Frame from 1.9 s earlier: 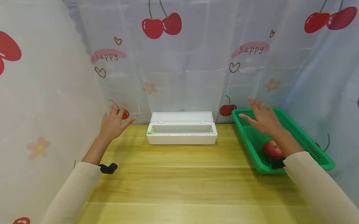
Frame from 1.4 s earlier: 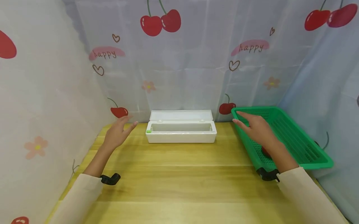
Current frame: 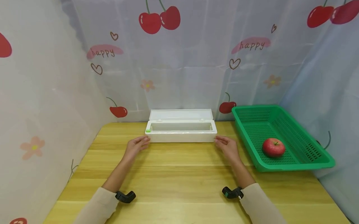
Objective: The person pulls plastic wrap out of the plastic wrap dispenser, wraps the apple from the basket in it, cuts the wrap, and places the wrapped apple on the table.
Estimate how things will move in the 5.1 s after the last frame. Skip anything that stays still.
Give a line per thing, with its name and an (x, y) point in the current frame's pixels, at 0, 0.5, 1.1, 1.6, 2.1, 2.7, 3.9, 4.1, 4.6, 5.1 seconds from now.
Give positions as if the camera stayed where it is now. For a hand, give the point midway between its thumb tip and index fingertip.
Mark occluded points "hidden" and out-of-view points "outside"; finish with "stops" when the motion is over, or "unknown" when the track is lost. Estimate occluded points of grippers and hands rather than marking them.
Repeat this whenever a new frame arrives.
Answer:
left hand: (149, 137) (155, 138) (157, 139) (158, 139) (158, 139) (159, 139) (156, 137) (156, 138) (155, 141) (154, 143)

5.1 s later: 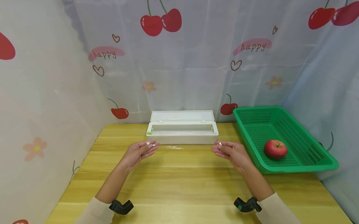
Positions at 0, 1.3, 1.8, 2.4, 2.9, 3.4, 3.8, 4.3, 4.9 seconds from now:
clear plastic wrap sheet: (184, 141) (184, 144) (184, 145) (185, 146) (184, 148) (185, 149) (184, 151) (185, 151) (184, 155)
left hand: (155, 144) (152, 150) (150, 151) (148, 154) (146, 155) (145, 158) (144, 160) (142, 162) (141, 168)
right hand: (218, 144) (222, 149) (223, 150) (226, 153) (228, 156) (230, 157) (232, 160) (234, 161) (238, 167)

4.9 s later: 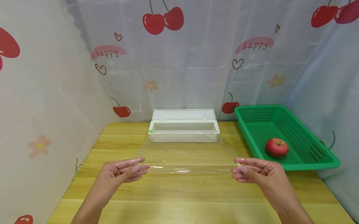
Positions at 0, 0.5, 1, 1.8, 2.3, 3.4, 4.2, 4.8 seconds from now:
clear plastic wrap sheet: (186, 153) (187, 157) (186, 162) (186, 167) (186, 169) stops
left hand: (143, 165) (144, 176) (144, 190) (147, 202) (148, 208) (148, 214) (149, 209) (147, 185)
right hand: (240, 165) (240, 172) (239, 184) (236, 193) (232, 195) (228, 211) (225, 206) (230, 196)

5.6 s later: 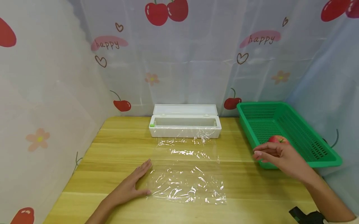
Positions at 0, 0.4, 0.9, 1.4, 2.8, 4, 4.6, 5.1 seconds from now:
right hand: (258, 152) (271, 139) (282, 132) (285, 130) (281, 144) (283, 142) (283, 137) (284, 133)

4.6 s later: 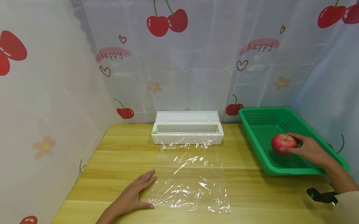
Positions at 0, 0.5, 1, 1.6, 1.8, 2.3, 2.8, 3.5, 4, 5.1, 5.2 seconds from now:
red apple: (284, 144) (283, 139) (277, 137) (260, 141) (255, 143) (245, 146) (233, 150) (214, 154) (203, 155) (190, 157) (189, 158)
right hand: (286, 142) (287, 137) (281, 136) (261, 139) (256, 141) (246, 144) (235, 148) (214, 152) (204, 153) (190, 155) (189, 156)

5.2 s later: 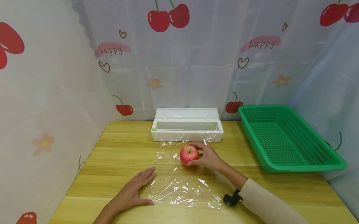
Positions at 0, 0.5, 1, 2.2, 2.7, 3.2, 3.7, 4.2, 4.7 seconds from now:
right hand: (189, 154) (188, 155) (188, 156) (207, 159) (217, 173) (220, 189) (220, 191) (221, 193) (221, 190)

